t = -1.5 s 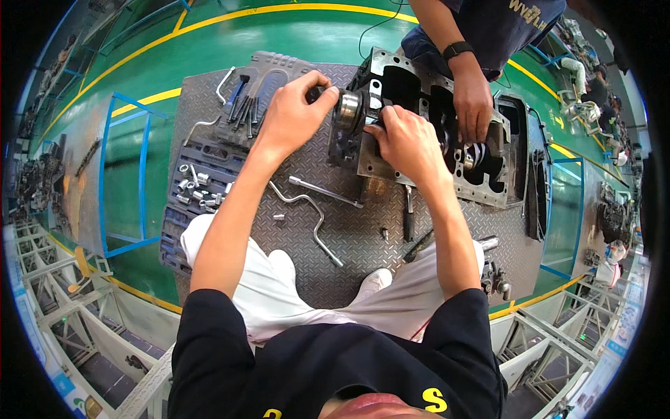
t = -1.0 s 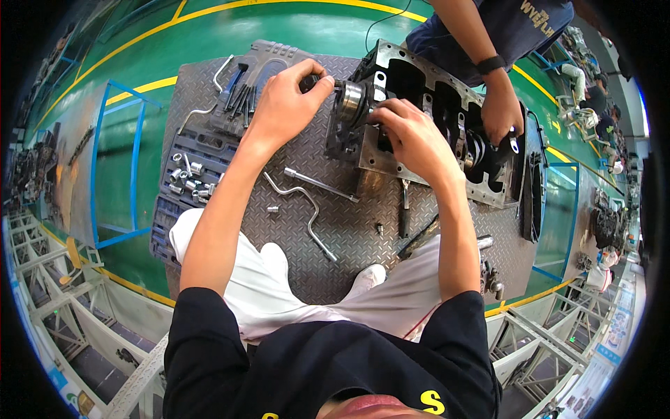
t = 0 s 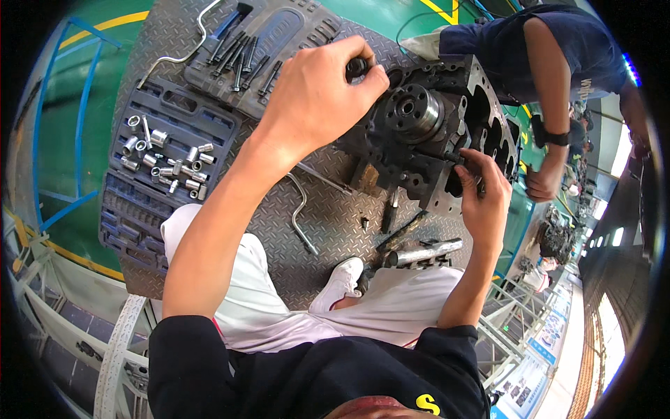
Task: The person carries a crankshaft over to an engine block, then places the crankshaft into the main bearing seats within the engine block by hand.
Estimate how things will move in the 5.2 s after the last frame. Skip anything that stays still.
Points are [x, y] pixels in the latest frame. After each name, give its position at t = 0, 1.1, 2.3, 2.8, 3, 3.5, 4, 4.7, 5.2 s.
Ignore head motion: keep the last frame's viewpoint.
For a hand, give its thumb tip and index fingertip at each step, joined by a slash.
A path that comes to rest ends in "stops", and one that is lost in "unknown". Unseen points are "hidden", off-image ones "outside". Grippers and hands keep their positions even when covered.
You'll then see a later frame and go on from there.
black bolt: [357, 68] [350, 56] [370, 76] [327, 48] [310, 48] [284, 34] [320, 35] hidden hidden
black bolt: [445, 156] [450, 161] [428, 157] [428, 157] [428, 157] [428, 157] [428, 157] [428, 157] [416, 140]
left hand: [378, 71]/[358, 65] [377, 58]/[358, 57] [390, 81]/[372, 77] [346, 55]/[329, 58] [327, 52]/[313, 56] [309, 30]/[297, 37] [347, 30]/[335, 35] [398, 110]/[377, 90] [404, 119]/[374, 96]
right hand: [463, 169]/[465, 154] [461, 165]/[471, 159] [453, 126]/[460, 114] [443, 130]/[458, 120] [431, 123]/[444, 114] [417, 112]/[429, 102] [417, 109]/[428, 98] [433, 131]/[436, 116] [445, 160]/[449, 142]

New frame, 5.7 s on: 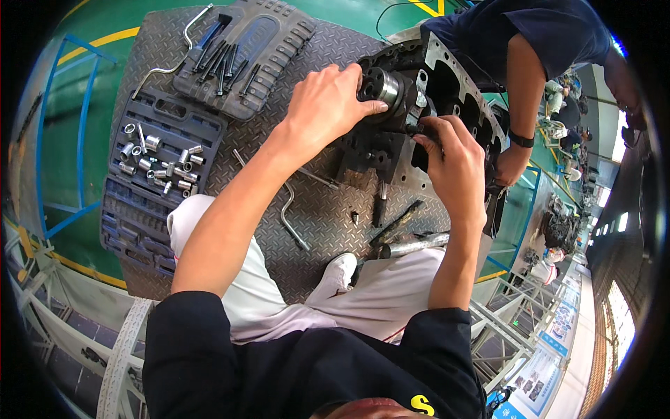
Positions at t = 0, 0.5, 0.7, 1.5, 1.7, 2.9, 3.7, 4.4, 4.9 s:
black bolt: hidden hidden hidden hidden hidden [353, 68] [397, 101] [384, 99] [384, 98]
black bolt: [406, 129] [420, 129] [420, 129] [405, 130] [401, 129] [396, 127] [430, 72] [421, 74] [419, 77]
left hand: [381, 106]/[349, 84] [382, 103]/[351, 81] [376, 99]/[346, 81] [373, 95]/[344, 81] [373, 94]/[344, 80] [380, 75]/[359, 68] [414, 113]/[405, 112] [403, 115]/[395, 109] [403, 116]/[395, 108]
right hand: [422, 138]/[429, 122] [419, 132]/[431, 123] [421, 134]/[434, 125] [433, 141]/[425, 120] [431, 141]/[420, 121] [423, 128]/[440, 133] [461, 73]/[469, 63] [440, 84]/[443, 68] [438, 81]/[444, 78]

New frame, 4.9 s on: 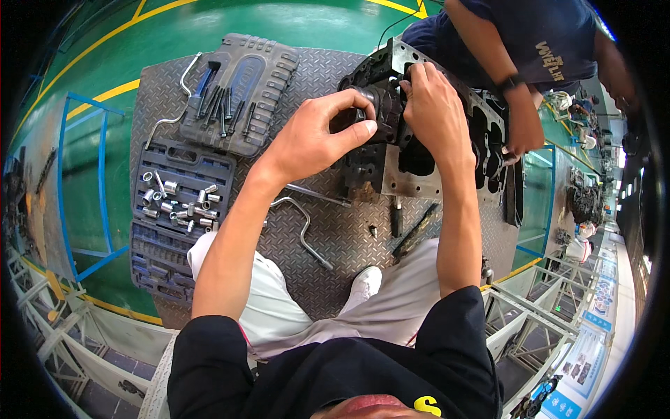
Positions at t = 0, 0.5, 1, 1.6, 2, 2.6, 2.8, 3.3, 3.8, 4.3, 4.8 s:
black bolt: [353, 115] [350, 117] [330, 109] [311, 100] [306, 100] [310, 106] [315, 105] [312, 105] [316, 106] [317, 104] [317, 98]
left hand: [372, 128]/[367, 122] [368, 130]/[362, 121] [345, 117]/[341, 109] [320, 109]/[318, 99] [315, 104]/[310, 97] [322, 108]/[313, 103] [325, 108]/[317, 101] [320, 107]/[312, 99] [325, 109]/[316, 102] [323, 109]/[315, 101] [317, 102]/[310, 96]
right hand: [410, 84]/[415, 79] [399, 76]/[412, 77] [405, 76]/[420, 80] [427, 86]/[424, 75] [405, 79]/[429, 95] [400, 79]/[426, 90] [402, 74]/[427, 93] [412, 86]/[413, 73] [411, 69]/[431, 88] [407, 77]/[424, 82] [412, 72]/[438, 90]

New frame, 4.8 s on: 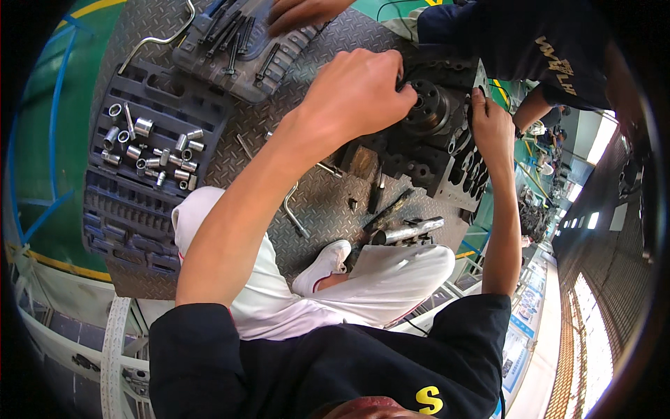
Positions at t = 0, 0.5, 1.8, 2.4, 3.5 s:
black bolt: [400, 82] hidden [388, 98] [419, 107] [453, 134]
left hand: [404, 88]/[387, 73] [409, 92]/[392, 77] [406, 109]/[389, 93] [436, 117]/[422, 97] [451, 143]/[446, 131]
right hand: [474, 90]/[480, 111] [471, 95]/[483, 107] [469, 108]/[476, 99] [459, 99]/[468, 91] [506, 187]/[513, 179]

